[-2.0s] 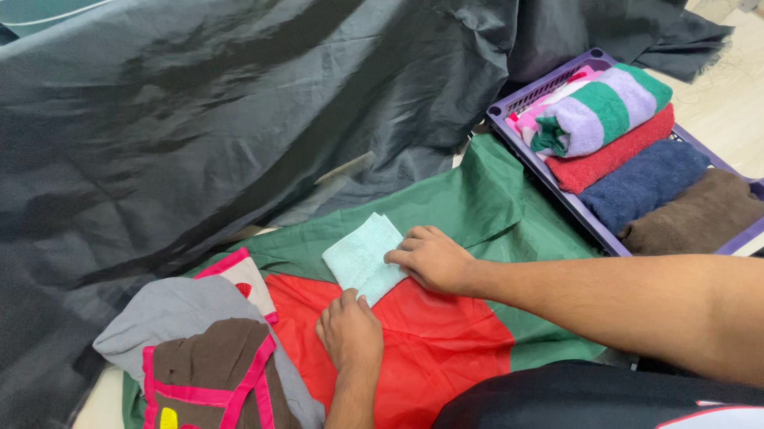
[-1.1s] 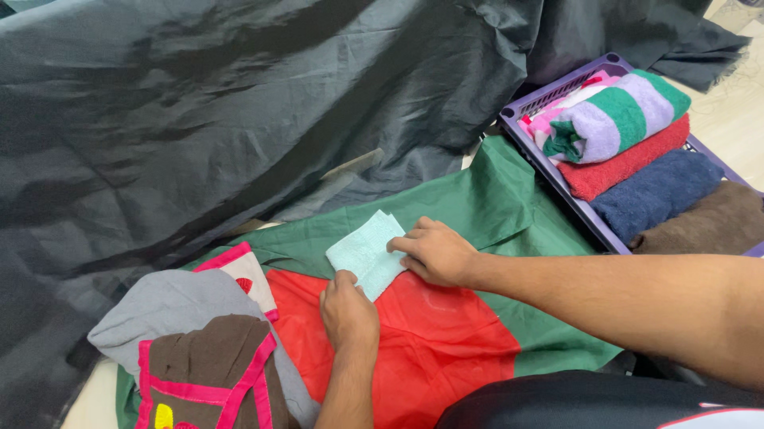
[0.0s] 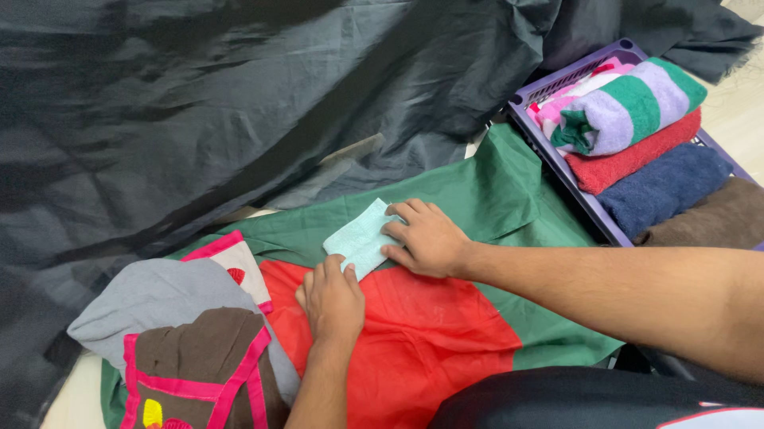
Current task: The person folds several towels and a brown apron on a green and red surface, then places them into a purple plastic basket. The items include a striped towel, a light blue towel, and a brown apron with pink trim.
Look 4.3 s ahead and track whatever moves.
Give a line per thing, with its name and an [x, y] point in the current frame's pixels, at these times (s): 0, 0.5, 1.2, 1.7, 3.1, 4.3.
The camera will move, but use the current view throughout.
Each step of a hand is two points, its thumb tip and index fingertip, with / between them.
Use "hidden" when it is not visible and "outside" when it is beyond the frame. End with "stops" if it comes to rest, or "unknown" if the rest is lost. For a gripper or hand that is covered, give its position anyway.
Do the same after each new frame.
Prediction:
small light blue towel: [362, 240] [357, 235] [367, 235] [386, 247] [441, 270] [688, 172]
left hand: [351, 268]/[340, 260] [353, 264]/[328, 243] [341, 237]/[336, 232] [389, 260]/[374, 241] [388, 270]/[373, 275] [614, 202]/[578, 182]
right hand: [389, 254]/[387, 235] [387, 243]/[376, 226] [392, 241]/[377, 219] [411, 273]/[391, 245] [446, 284]/[427, 248] [661, 176]/[635, 153]

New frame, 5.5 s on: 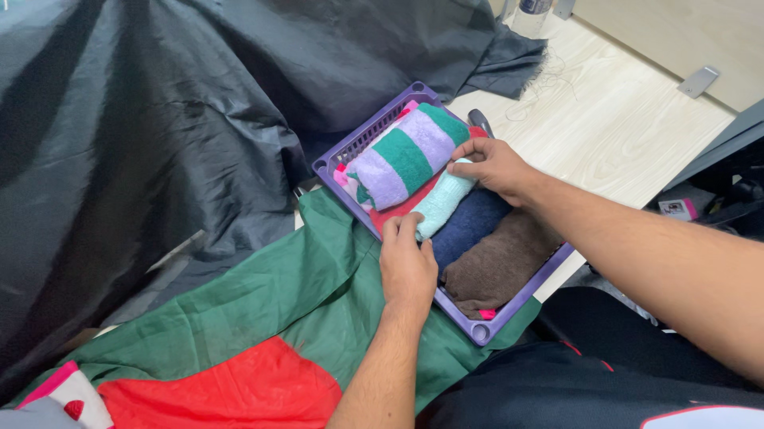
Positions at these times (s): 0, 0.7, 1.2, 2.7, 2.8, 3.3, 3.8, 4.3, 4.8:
small light blue towel: [441, 200] [440, 203] [435, 201] [454, 189] stops
left hand: [427, 243]/[419, 216] [423, 239]/[411, 209] [421, 256]/[402, 226] outside outside outside outside outside outside
right hand: [450, 168]/[450, 158] [447, 175]/[470, 173] [429, 198]/[450, 182] outside outside outside outside outside outside

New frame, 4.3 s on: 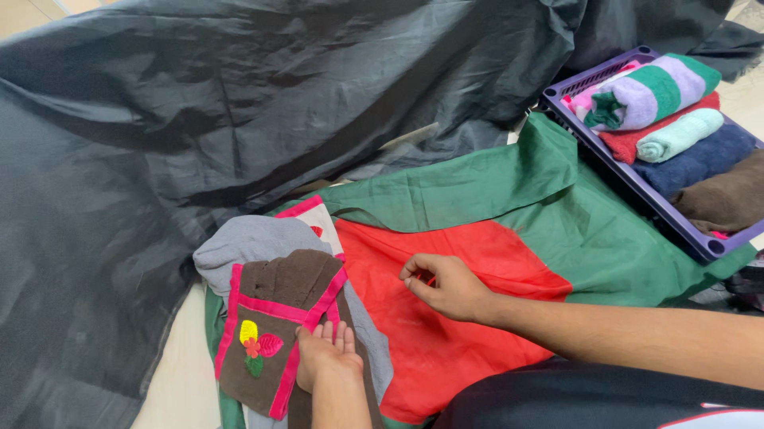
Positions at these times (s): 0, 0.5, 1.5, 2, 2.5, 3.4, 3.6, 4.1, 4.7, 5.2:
brown apron with pink trim: [284, 328] [280, 332] [377, 276] [686, 382] outside outside outside outside outside outside
left hand: [296, 328]/[323, 324] [286, 326]/[307, 328] [329, 273]/[324, 306] [328, 328]/[397, 247] [573, 319]/[598, 294] [662, 339]/[639, 309] [666, 340]/[636, 315] [651, 330]/[619, 299] [694, 339]/[662, 312] [624, 315]/[594, 283]
right hand: [410, 282]/[407, 279] [415, 292]/[412, 288] [383, 267]/[355, 236] [512, 255]/[453, 250] [699, 205]/[647, 233] [712, 290]/[649, 241] [702, 280]/[651, 251] [690, 273]/[646, 253] [707, 259]/[655, 249] [683, 278]/[623, 261]

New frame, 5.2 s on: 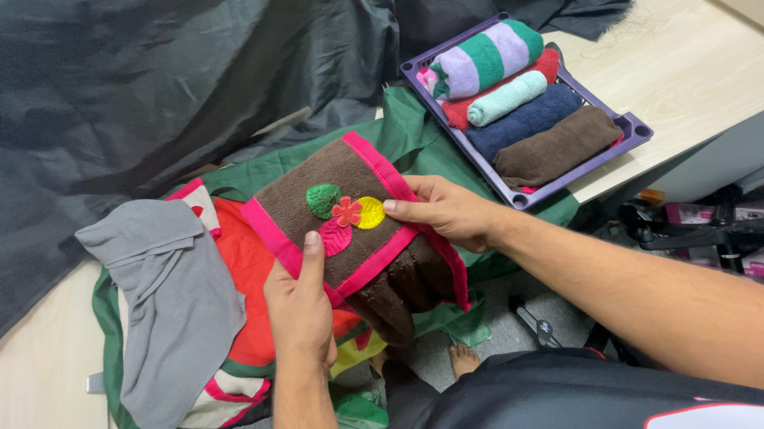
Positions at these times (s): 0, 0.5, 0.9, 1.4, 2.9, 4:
brown apron with pink trim: [368, 244] [380, 246] [347, 248] [296, 223] [332, 246] [322, 245]
left hand: [310, 234]/[320, 216] [337, 263]/[348, 244] [292, 251]/[302, 229] [239, 203]/[246, 187] [311, 223]/[290, 198] [302, 345]/[303, 353]
right hand: [388, 205]/[361, 198] [396, 190]/[369, 181] [360, 190]/[336, 182] [296, 160]/[287, 154] [322, 197]/[318, 172] [393, 269]/[415, 272]

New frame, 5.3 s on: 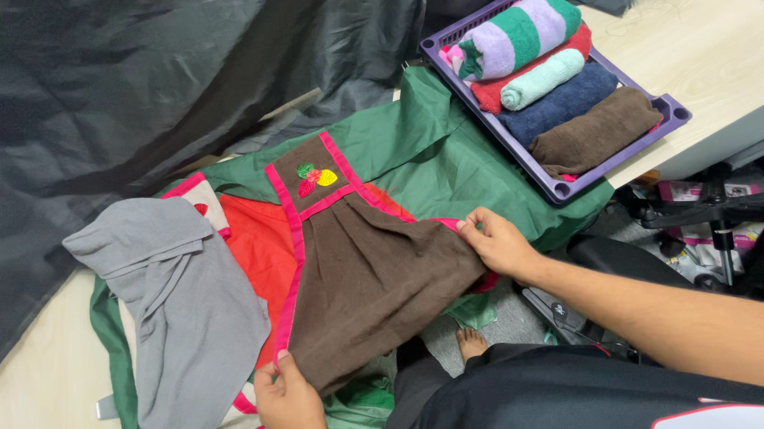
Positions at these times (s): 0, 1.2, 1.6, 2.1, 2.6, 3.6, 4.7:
brown apron with pink trim: [364, 272] [366, 271] [360, 268] [381, 255] [406, 282] [358, 240] [365, 222]
left hand: [285, 353]/[286, 368] [313, 336]/[294, 348] [279, 343]/[246, 315] [317, 379]/[304, 356] [307, 396]/[315, 376] [285, 281]/[283, 278] [292, 183]/[286, 181]
right hand: [457, 226]/[468, 233] [440, 239]/[450, 230] [446, 204]/[431, 199] [491, 216]/[473, 213] [533, 229]/[520, 229] [423, 193]/[421, 193] [343, 153]/[345, 147]

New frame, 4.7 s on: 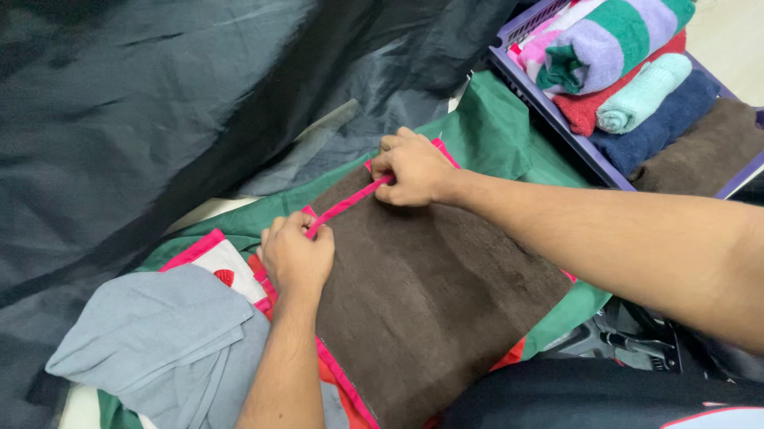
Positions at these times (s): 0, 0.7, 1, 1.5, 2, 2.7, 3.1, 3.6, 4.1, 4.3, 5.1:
brown apron with pink trim: [418, 276] [420, 279] [414, 303] [475, 354] [553, 397] [550, 351] [511, 218] [405, 265] [410, 287] [410, 280] [408, 262]
left hand: [322, 230]/[313, 227] [322, 231]/[312, 231] [323, 241]/[310, 251] [396, 315]/[375, 337] [496, 419]/[458, 382] [448, 313]/[415, 286] [366, 346]/[347, 300] [434, 390]/[426, 371] [357, 317]/[358, 320] [314, 268]/[315, 269] [272, 255]/[256, 242]
right hand: [384, 191]/[385, 182] [378, 181]/[375, 173] [396, 206]/[380, 206] [497, 241]/[501, 231] [635, 280]/[599, 254] [693, 201]/[647, 179] [656, 151]/[638, 125] [518, 336]/[505, 322] [450, 237]/[449, 234] [426, 184]/[419, 168] [446, 129]/[439, 116]

